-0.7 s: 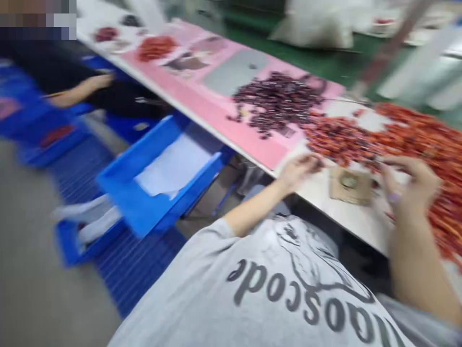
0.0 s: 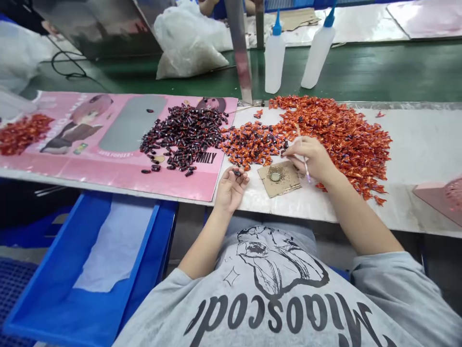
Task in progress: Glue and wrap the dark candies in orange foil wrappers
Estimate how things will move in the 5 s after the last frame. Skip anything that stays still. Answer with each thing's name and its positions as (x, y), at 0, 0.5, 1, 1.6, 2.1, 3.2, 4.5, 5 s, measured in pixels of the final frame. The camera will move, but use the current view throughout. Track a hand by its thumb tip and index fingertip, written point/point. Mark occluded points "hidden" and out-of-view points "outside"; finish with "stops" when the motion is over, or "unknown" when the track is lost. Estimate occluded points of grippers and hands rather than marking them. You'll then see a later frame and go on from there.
wooden glue stick with purple tape: (304, 159) (277, 150) (284, 155) (305, 173) (323, 161) (307, 163) (308, 157) (309, 158)
dark candy piece: (238, 173) (237, 166) (231, 170) (274, 183) (280, 161) (279, 168) (285, 168) (291, 171)
orange foil wrapper piece: hidden hidden (267, 163) (278, 175) (292, 156) (280, 169) (284, 166) (292, 169)
left hand: (236, 166)/(235, 170) (235, 159)/(236, 164) (226, 166)/(233, 165) (274, 180)/(270, 177) (278, 160)/(277, 158) (284, 166)/(283, 165) (285, 162)/(284, 169) (291, 164)/(289, 170)
right hand: (287, 157)/(283, 158) (263, 157)/(261, 161) (269, 164)/(268, 163) (281, 172)/(276, 173) (290, 163)/(291, 156) (281, 169)/(282, 170) (276, 177)/(278, 158) (279, 176)/(279, 162)

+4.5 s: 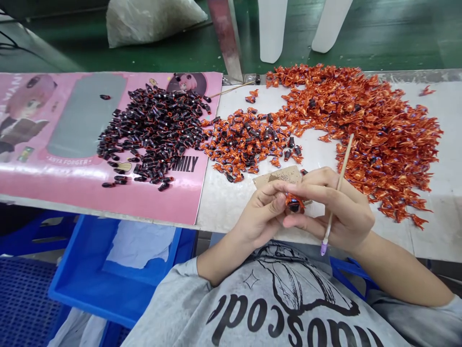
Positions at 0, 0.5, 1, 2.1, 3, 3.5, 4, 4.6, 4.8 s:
wooden glue stick with purple tape: (337, 194) (339, 195) (342, 204) (348, 201) (342, 208) (341, 215) (346, 207) (361, 205) (354, 202)
dark candy piece: (294, 205) (304, 210) (310, 214) (305, 209) (300, 211) (298, 205) (294, 199) (297, 202) (300, 199)
orange foil wrapper piece: (292, 200) (305, 206) (309, 210) (307, 205) (295, 208) (294, 204) (297, 200) (299, 197) (303, 194)
left hand: (294, 198)/(290, 197) (305, 202)/(299, 198) (308, 213)/(299, 205) (304, 199)/(306, 195) (307, 204)/(293, 202) (296, 195)/(289, 194) (297, 197)/(289, 188) (301, 199)/(298, 193) (301, 199)/(297, 191)
right hand: (280, 220)/(283, 193) (284, 221)/(285, 197) (293, 213)/(289, 202) (293, 219)/(292, 191) (303, 204)/(293, 203) (302, 201)/(288, 200) (295, 205)/(287, 197) (301, 202)/(293, 191) (305, 196)/(296, 192)

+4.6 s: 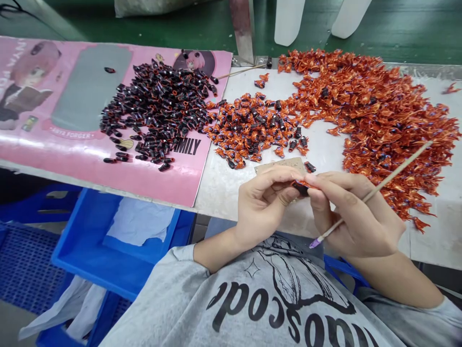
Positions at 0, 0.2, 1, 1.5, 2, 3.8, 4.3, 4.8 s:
wooden glue stick with purple tape: (370, 195) (362, 192) (345, 188) (335, 195) (337, 195) (365, 198) (334, 212) (313, 221)
dark candy piece: (301, 189) (305, 186) (295, 189) (294, 188) (294, 189) (305, 198) hidden hidden
orange foil wrapper piece: (303, 183) (308, 181) (306, 183) (309, 188) (306, 189) (300, 194) hidden hidden
left hand: (305, 185)/(303, 180) (305, 185)/(301, 177) (303, 192)/(294, 182) (302, 197)/(295, 186) (301, 195)/(303, 190) (304, 194)/(292, 195) unknown
right hand: (305, 191)/(298, 176) (310, 184)/(301, 177) (305, 193)/(299, 169) (302, 195)/(300, 178) (299, 199)/(304, 181) (284, 202)/(287, 180) unknown

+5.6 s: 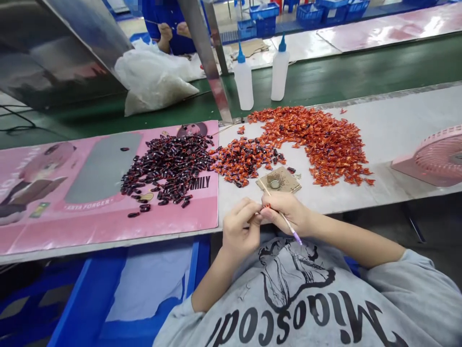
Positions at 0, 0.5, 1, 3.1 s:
wooden glue stick with purple tape: (280, 212) (272, 206) (272, 212) (312, 203)
dark candy piece: (260, 211) (247, 212) (256, 217) (308, 187)
orange foil wrapper piece: (266, 206) (242, 212) (257, 217) (305, 188)
left hand: (261, 210)/(267, 217) (246, 212)/(252, 211) (260, 220)/(262, 216) (298, 187)/(300, 186)
right hand: (264, 214)/(272, 221) (254, 231)/(258, 218) (253, 227)/(264, 225) (287, 199)/(292, 186)

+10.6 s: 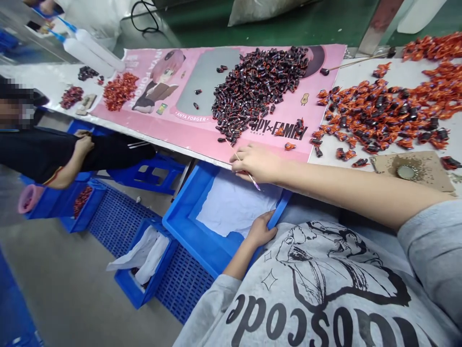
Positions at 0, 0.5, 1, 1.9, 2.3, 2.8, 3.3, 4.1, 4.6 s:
wooden glue stick with purple tape: (249, 173) (286, 145) (279, 158) (284, 145) (292, 129) (310, 164) (251, 157) (348, 136) (409, 119)
bunch of assembled orange and dark candies: (372, 116) (379, 117) (381, 117) (389, 120) (389, 120) (389, 121) (397, 119) (352, 128) (333, 140)
right hand: (237, 170)/(237, 172) (274, 143)/(267, 141) (263, 152)/(253, 139) (273, 149)/(272, 140) (270, 143)/(265, 125) (288, 172)/(288, 146) (243, 163)/(242, 155) (347, 125)/(339, 122) (397, 104)/(383, 101)

